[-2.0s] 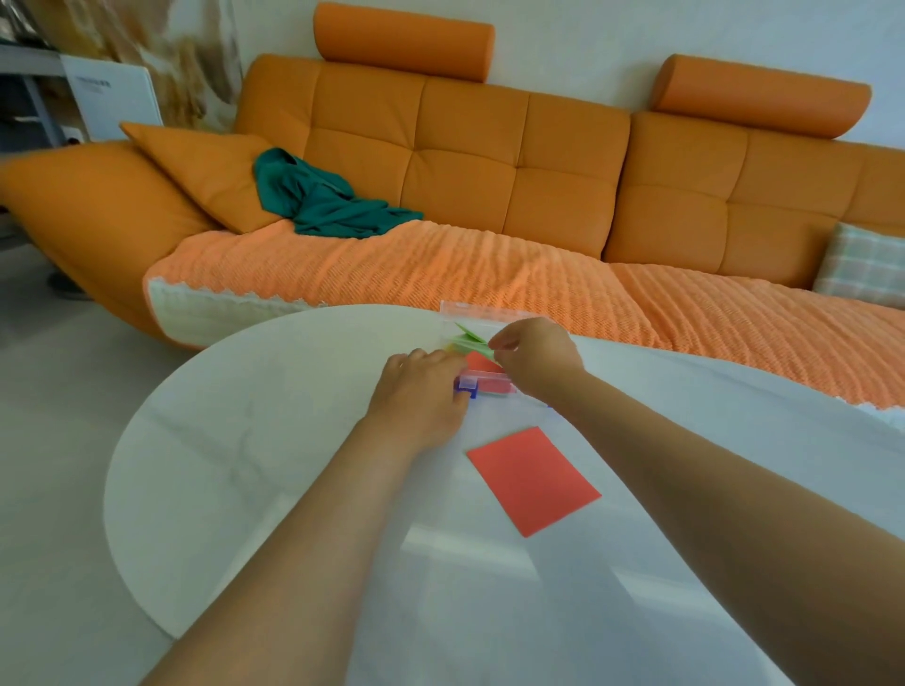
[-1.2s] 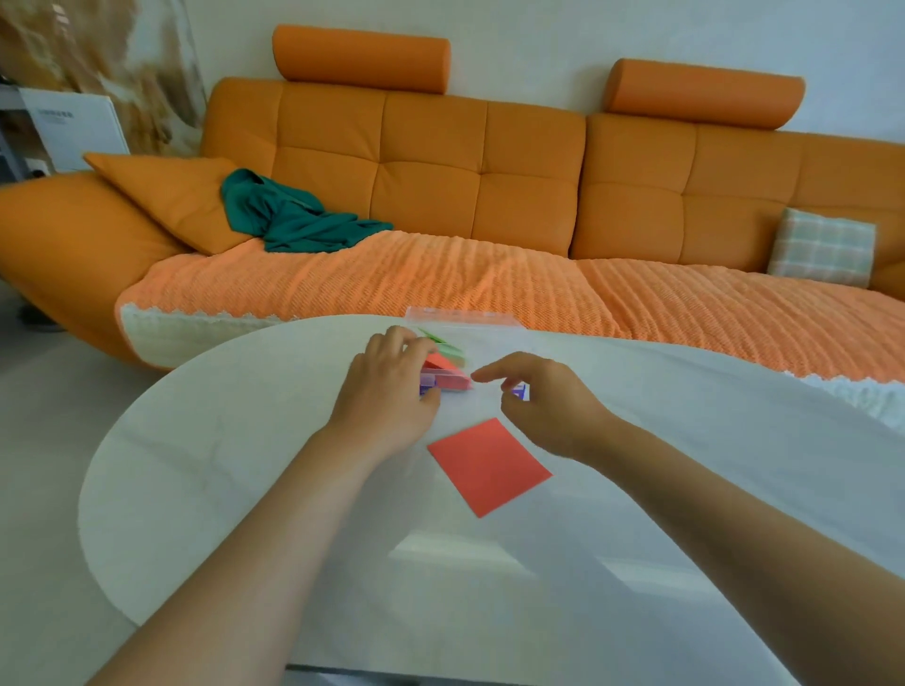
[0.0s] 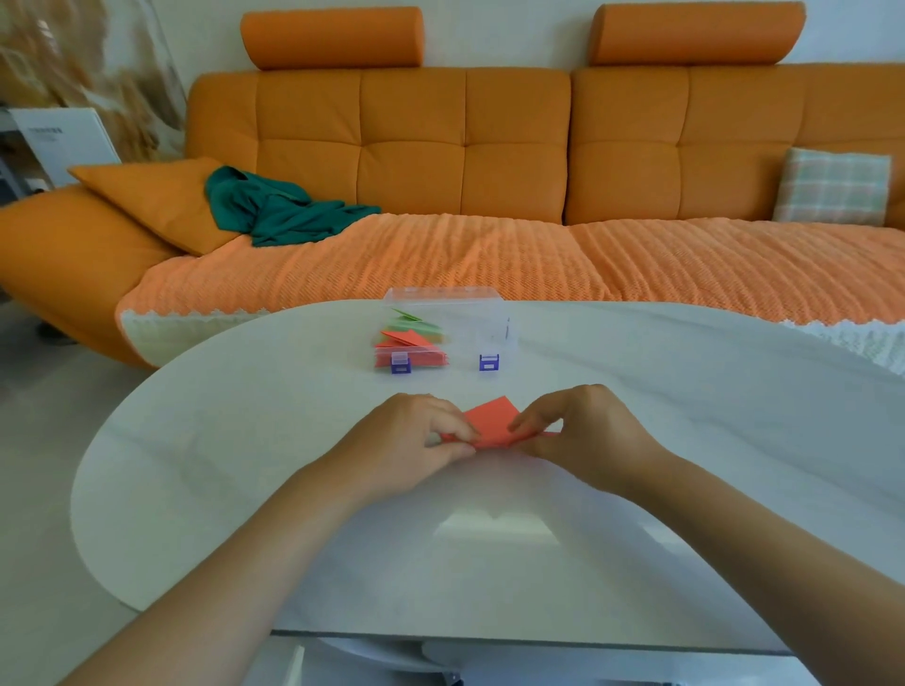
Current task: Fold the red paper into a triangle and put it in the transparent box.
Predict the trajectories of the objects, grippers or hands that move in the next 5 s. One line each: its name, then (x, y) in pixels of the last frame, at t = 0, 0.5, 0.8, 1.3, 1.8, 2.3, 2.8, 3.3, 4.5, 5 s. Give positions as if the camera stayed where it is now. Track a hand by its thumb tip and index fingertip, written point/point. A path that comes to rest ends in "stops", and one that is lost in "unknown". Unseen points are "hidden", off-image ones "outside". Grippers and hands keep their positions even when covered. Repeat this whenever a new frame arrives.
red paper sheet: (489, 424) (492, 421) (507, 421) (542, 433) (558, 419) (548, 414) (537, 419) (537, 415) (542, 426) (560, 457)
red paper sheet: hidden (487, 462) (487, 462) (485, 444) (520, 459) (441, 419) stops
left hand: (473, 447)/(479, 441) (484, 434)/(488, 429) (479, 425)/(497, 408) (526, 461)/(529, 456) (548, 418)/(549, 397) (520, 394)/(515, 362) (530, 413)/(540, 379) (527, 400)/(529, 364) (532, 401)/(553, 383) (542, 422)/(556, 407)
right hand: (517, 446)/(510, 438) (504, 418)/(499, 420) (545, 398)/(536, 408) (561, 422)/(542, 419) (565, 412)/(558, 414) (566, 403)/(563, 417) (559, 412)/(532, 397) (561, 404)/(528, 388) (561, 404)/(543, 417) (558, 412)/(555, 430)

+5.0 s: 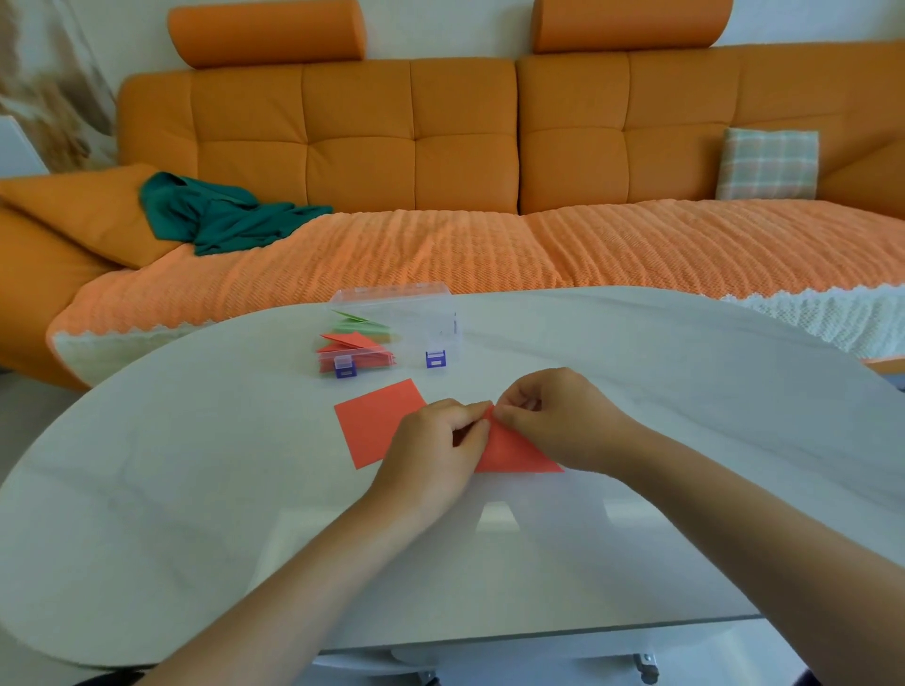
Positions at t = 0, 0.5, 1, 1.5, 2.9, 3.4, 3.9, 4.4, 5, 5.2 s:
red paper sheet: (503, 448) (504, 463) (505, 466) (503, 464) (488, 471) (469, 461) (485, 467) (491, 472) (485, 443) (476, 447)
left hand: (482, 416)/(497, 399) (492, 459)/(510, 454) (486, 480)/(510, 462) (490, 526)/(490, 508) (428, 502)/(435, 502) (480, 508)/(486, 452) (496, 526)/(498, 468) (480, 481)/(491, 465) (469, 429)/(477, 434) (470, 415)/(475, 423)
right hand: (497, 405)/(495, 422) (501, 430)/(505, 452) (496, 430)/(492, 447) (506, 437)/(496, 444) (542, 505)/(527, 507) (503, 500)/(486, 501) (559, 496)/(543, 492) (519, 477)/(513, 448) (500, 431)/(486, 434) (493, 422)/(479, 431)

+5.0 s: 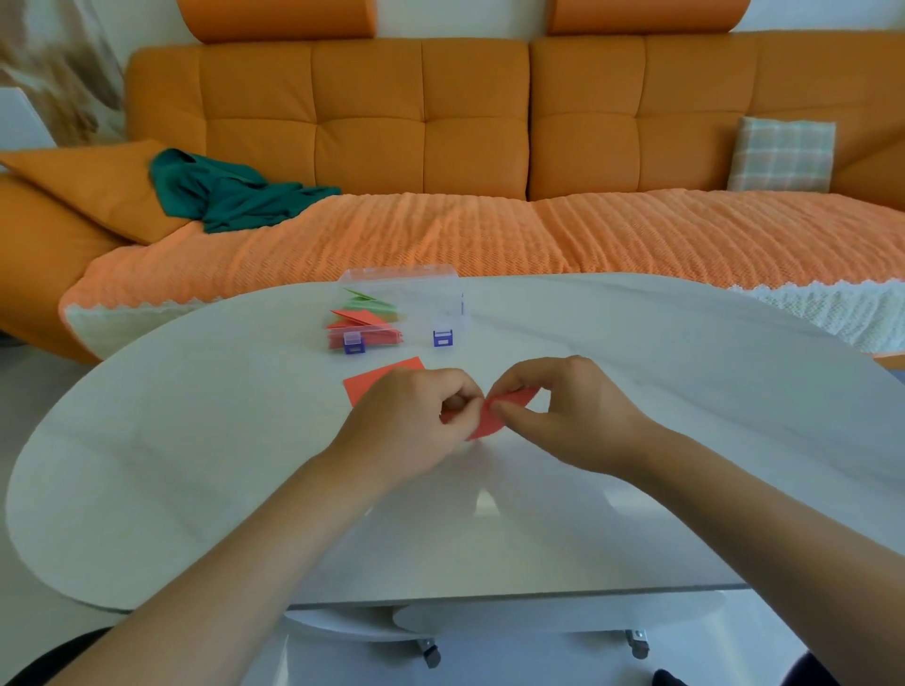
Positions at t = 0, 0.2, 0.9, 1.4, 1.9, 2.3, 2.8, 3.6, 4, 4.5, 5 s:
red paper sheet: (489, 416) (481, 419) (457, 399) (472, 405) (484, 384) (469, 422) (456, 355) (481, 377) (480, 380) (494, 399) (495, 440)
left hand: (474, 401)/(482, 407) (475, 388)/(480, 396) (442, 373)/(446, 383) (463, 388)/(460, 398) (384, 367)/(386, 382) (466, 391)/(472, 399) (444, 362)/(455, 363) (464, 342)/(476, 350) (466, 357)/(468, 364) (467, 384)/(474, 368) (473, 419)/(479, 420)
right hand: (505, 404)/(491, 407) (498, 395)/(484, 403) (538, 361)/(531, 369) (491, 382)/(481, 388) (522, 351)/(512, 357) (492, 367)/(485, 321) (473, 385)/(472, 380) (494, 362)/(494, 371) (489, 361)/(487, 376) (496, 378)/(495, 392) (492, 419)/(502, 426)

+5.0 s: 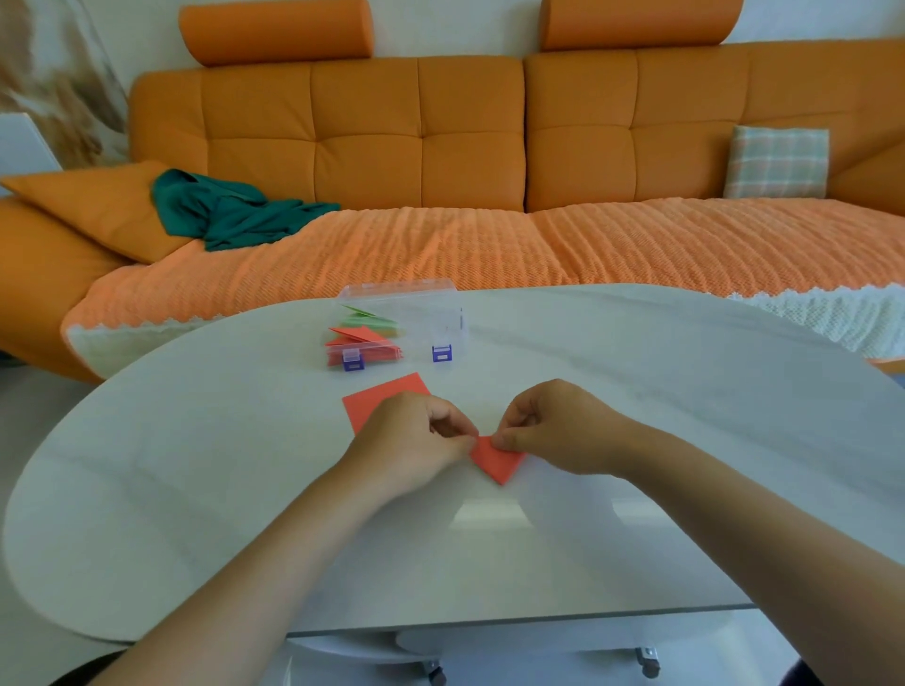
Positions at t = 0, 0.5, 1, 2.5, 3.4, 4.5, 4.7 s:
red paper sheet: (496, 458) (497, 468) (509, 461) (514, 460) (500, 463) (486, 445) (487, 438)
left hand: (474, 437)/(480, 438) (463, 455)/(489, 461) (495, 481)/(521, 469) (515, 504)/(524, 479) (508, 476)/(499, 457) (469, 437)/(480, 446) (482, 422)/(488, 432)
right hand: (492, 437)/(503, 444) (493, 447)/(499, 447) (503, 456)/(509, 442) (515, 454)/(524, 432) (505, 469)/(498, 450) (497, 439)/(491, 442) (504, 419)/(499, 428)

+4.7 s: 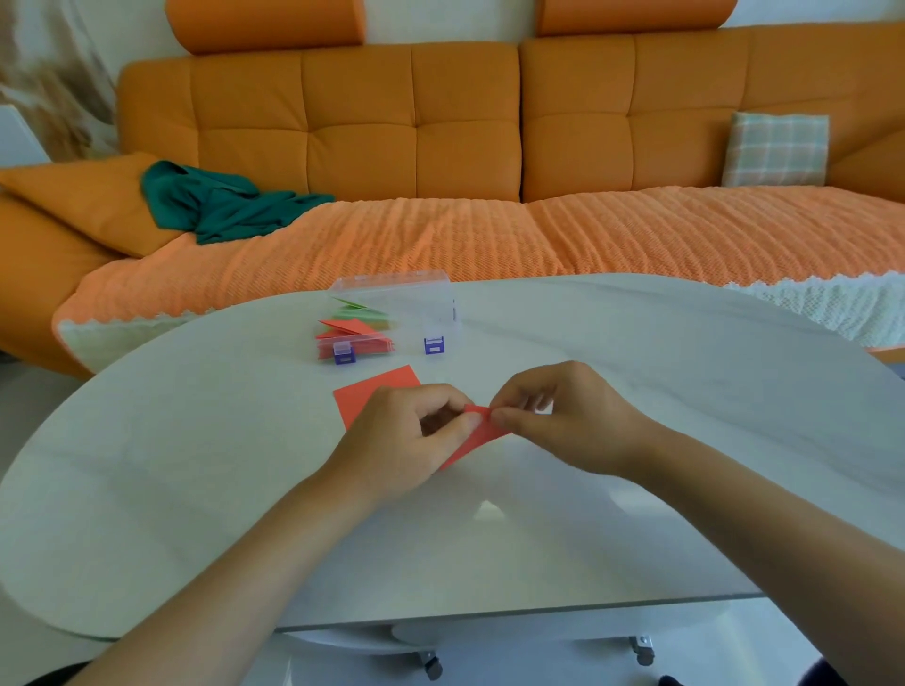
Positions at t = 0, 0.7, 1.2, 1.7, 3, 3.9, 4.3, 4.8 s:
red paper sheet: (477, 430) (483, 447) (453, 422) (454, 452) (471, 429) (471, 398) (463, 381) (374, 300)
left hand: (472, 414)/(477, 424) (470, 419)/(478, 435) (431, 401)/(437, 419) (454, 418)/(458, 430) (458, 402)/(471, 423) (449, 373)/(464, 376) (437, 383)/(434, 414) (287, 314)/(299, 307)
right hand: (494, 411)/(489, 420) (493, 415)/(486, 427) (511, 379)/(502, 383) (472, 410)/(473, 423) (471, 390)/(468, 404) (471, 373)/(468, 386) (483, 375)/(479, 384) (387, 297)/(384, 306)

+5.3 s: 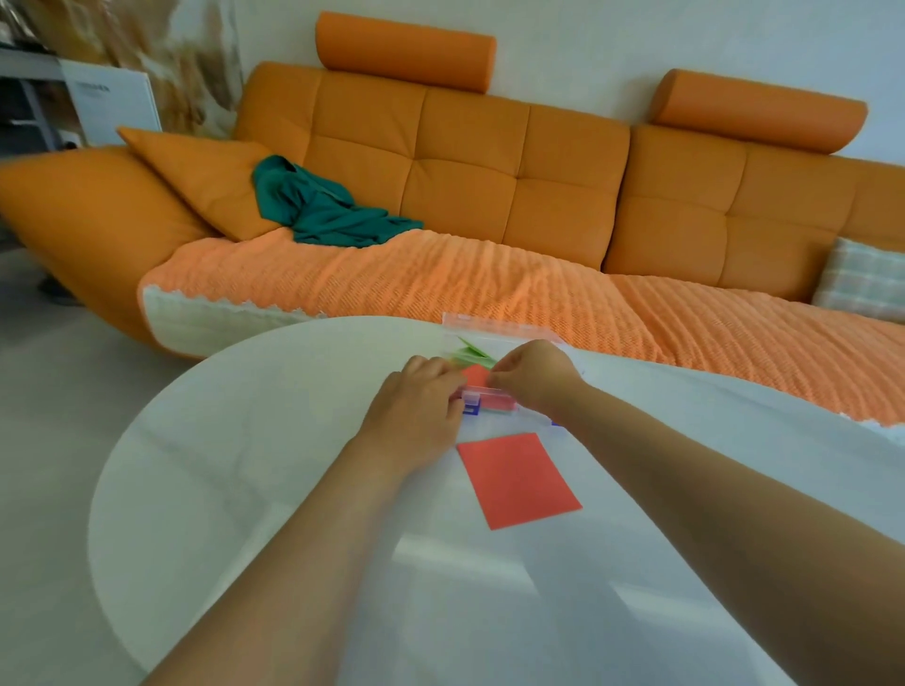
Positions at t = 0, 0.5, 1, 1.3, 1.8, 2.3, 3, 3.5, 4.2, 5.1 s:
red paper sheet: (516, 478) (516, 478) (503, 470) (533, 492) (539, 476) (586, 527) (583, 503) (566, 490) stops
left hand: (456, 391)/(465, 377) (471, 392)/(473, 360) (509, 498)/(512, 436) (547, 528)/(554, 475) (575, 509)/(576, 492) (623, 562)/(641, 560) (627, 532)/(624, 533) (608, 486)/(609, 464) (613, 480)/(618, 476) (619, 476)/(621, 449)
right hand: (489, 379)/(491, 381) (530, 381)/(481, 370) (527, 521)/(515, 453) (563, 548)/(558, 467) (631, 505)/(609, 507) (629, 518)/(620, 476) (626, 515)/(625, 453) (626, 493)/(621, 482) (629, 501)/(620, 502) (650, 482)/(611, 493)

